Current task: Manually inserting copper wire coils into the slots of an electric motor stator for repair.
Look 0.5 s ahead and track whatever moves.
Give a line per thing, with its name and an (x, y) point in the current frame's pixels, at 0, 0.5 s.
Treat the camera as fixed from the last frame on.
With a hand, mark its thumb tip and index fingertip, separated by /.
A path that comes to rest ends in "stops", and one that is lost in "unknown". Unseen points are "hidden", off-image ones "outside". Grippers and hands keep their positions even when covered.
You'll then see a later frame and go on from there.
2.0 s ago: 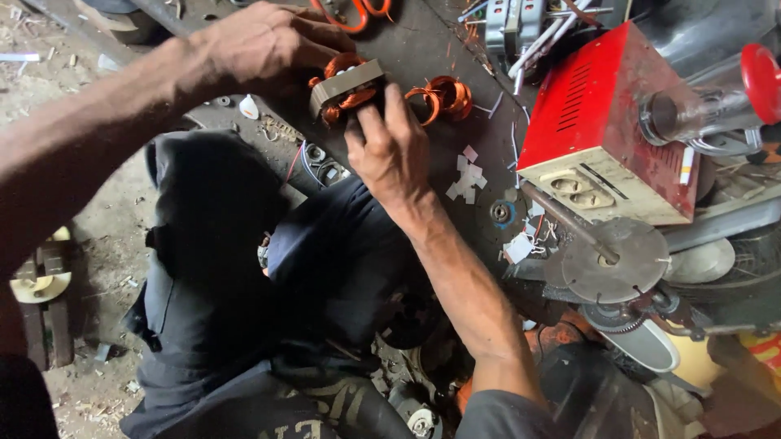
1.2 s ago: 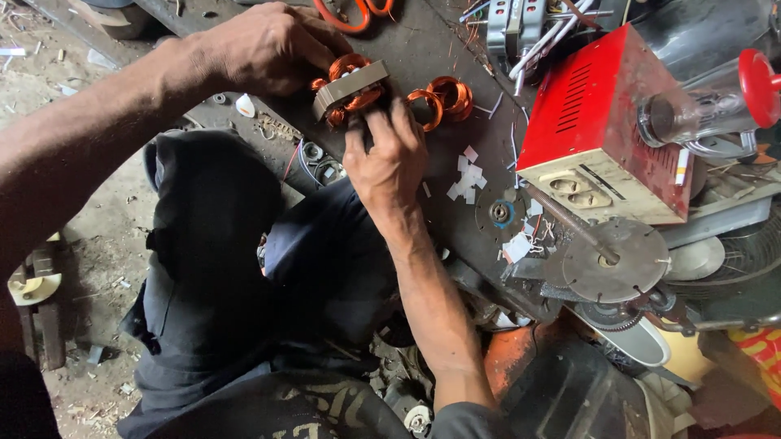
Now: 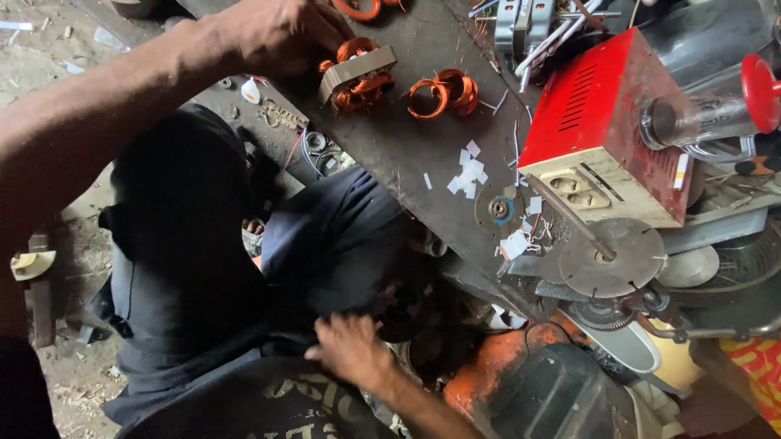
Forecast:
left hand: (328, 66)/(347, 69) (307, 59)/(349, 70)
right hand: (309, 356)/(328, 333) (368, 323)/(357, 305)

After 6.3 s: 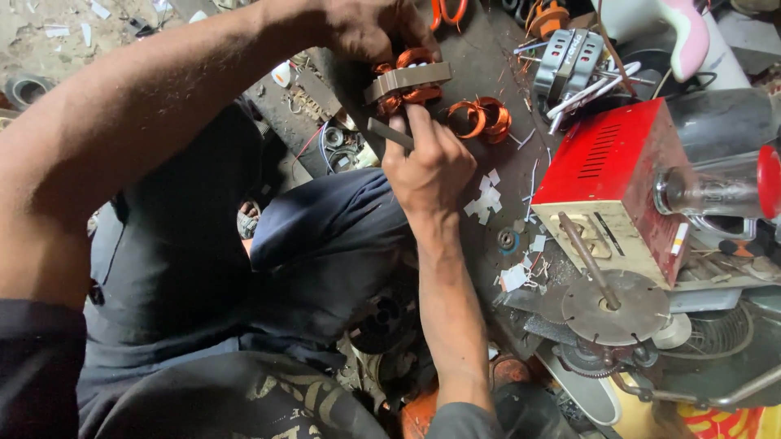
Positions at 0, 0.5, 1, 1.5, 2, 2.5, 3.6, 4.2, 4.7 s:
motor stator with copper coils: (408, 82) (407, 85) (407, 89) (403, 92) (408, 88) (406, 88) (417, 98) stops
flat wooden stick tool: (390, 133) (383, 126) (380, 137) (382, 154) (369, 162) (364, 198) hidden hidden hidden
small white insulation paper piece: hidden hidden hidden hidden hidden hidden (448, 239) (429, 227) (425, 218)
right hand: (398, 116)/(404, 109) (404, 114)/(407, 117) (410, 131)/(408, 127) (411, 144)/(406, 133) (404, 146)/(401, 108) (388, 187)/(387, 150) (440, 249)/(440, 245) (424, 232)/(434, 226) (421, 222)/(421, 225)

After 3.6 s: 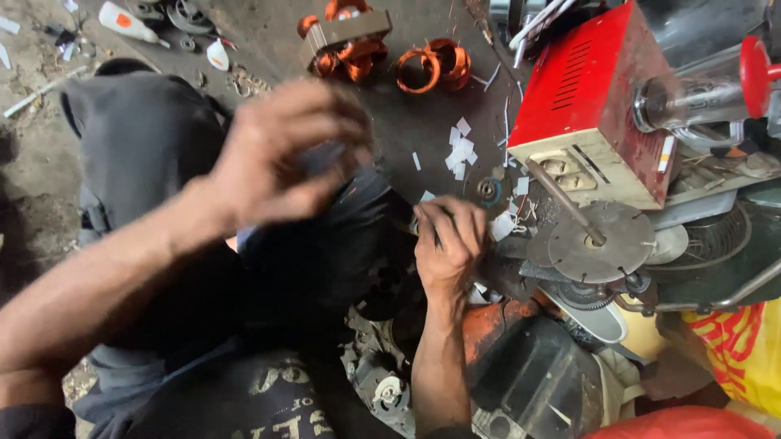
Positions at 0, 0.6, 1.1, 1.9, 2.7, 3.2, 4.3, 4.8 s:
motor stator with copper coils: (347, 39) (347, 39) (347, 39) (347, 39) (347, 39) (347, 39) (362, 51) (364, 48)
small white insulation paper piece: (427, 198) (398, 190) (391, 183) (392, 194) (389, 200) (388, 154) (354, 79) (356, 80)
left hand: (355, 163)/(362, 152) (390, 194)/(380, 204) (386, 202)/(381, 200) (397, 210)/(398, 193) (393, 212)/(395, 199) (381, 138)/(380, 101) (337, 70)/(358, 49) (335, 66)/(359, 49)
right hand: (421, 209)/(420, 205) (396, 197)/(405, 188) (389, 188)/(389, 191) (388, 193)/(387, 197) (377, 195)/(388, 201) (394, 162)/(396, 152) (365, 90)/(364, 87) (362, 97)/(365, 92)

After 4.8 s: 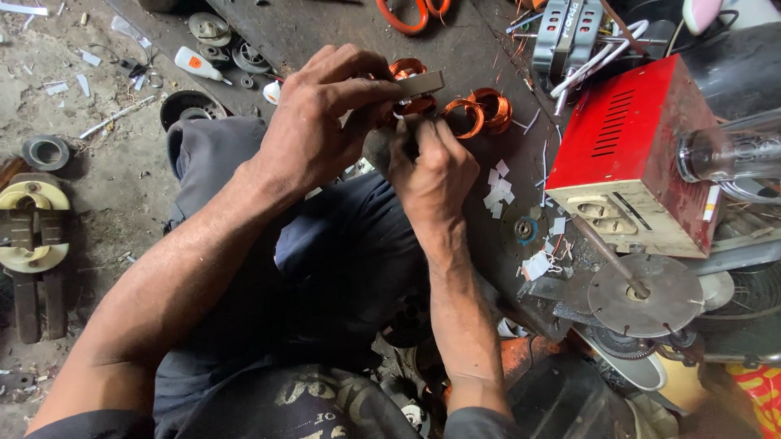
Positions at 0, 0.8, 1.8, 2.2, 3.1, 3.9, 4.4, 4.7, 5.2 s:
left hand: (382, 107)/(406, 93) (380, 107)/(403, 94) (384, 102)/(397, 104) (380, 99)/(391, 101) (381, 93)/(399, 93) (382, 79)/(395, 59) (432, 63)/(424, 61) (476, 85)/(431, 83) (444, 26)/(412, 45)
right hand: (403, 132)/(407, 128) (397, 129)/(406, 125) (401, 118)/(409, 125) (410, 127)/(397, 106) (402, 140)/(397, 132) (411, 141)/(439, 99) (414, 145)/(434, 115) (449, 186)/(458, 170) (316, 345)/(319, 320)

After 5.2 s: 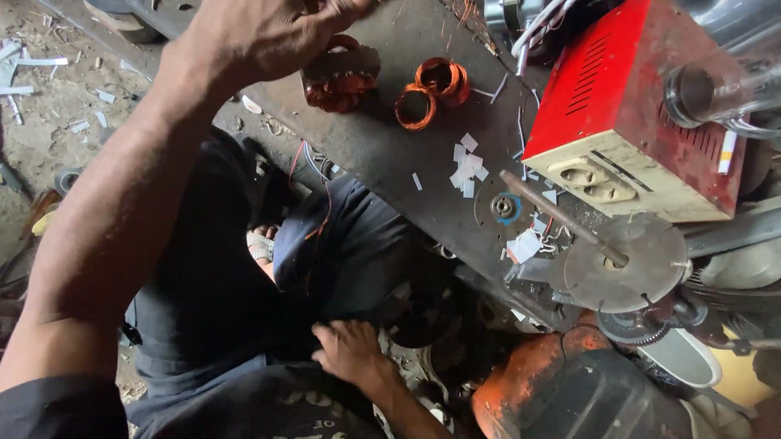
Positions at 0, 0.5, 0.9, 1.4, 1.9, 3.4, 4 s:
flat wooden stick tool: hidden hidden hidden (303, 342) hidden (380, 138) (379, 134)
left hand: (369, 3)/(350, 30) (385, 31)/(360, 48) (377, 29)/(354, 48) (379, 24)/(373, 48) (372, 25)/(358, 54) (371, 32)/(354, 25) (359, 37)/outside
right hand: (317, 354)/(319, 328) (321, 352)/(321, 350) (317, 359)/(317, 332) (326, 348)/(331, 344) (354, 307)/(345, 298) (346, 111)/(348, 95) (349, 111)/(351, 97)

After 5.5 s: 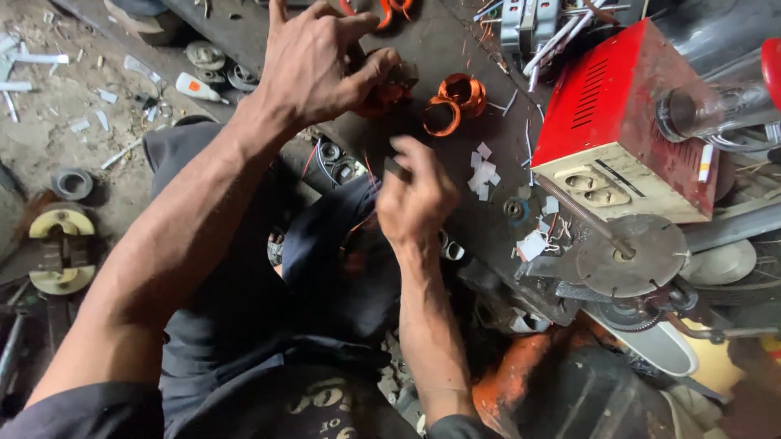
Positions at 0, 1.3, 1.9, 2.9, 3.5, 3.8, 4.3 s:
flat wooden stick tool: (397, 169) hidden (452, 181) (436, 148) (376, 173) (433, 155) (405, 173)
left hand: (390, 58)/(375, 24) (390, 56)/(394, 41) (392, 58)/(392, 44) (385, 54)/(397, 32) (388, 48)/(397, 36) (381, 50)/(396, 40) (382, 50)/(393, 31)
right hand: (400, 166)/(396, 141) (368, 166)/(370, 137) (446, 160)/(435, 156) (403, 120)/(406, 112) (365, 139)/(367, 125) (400, 124)/(405, 116) (384, 146)/(388, 141)

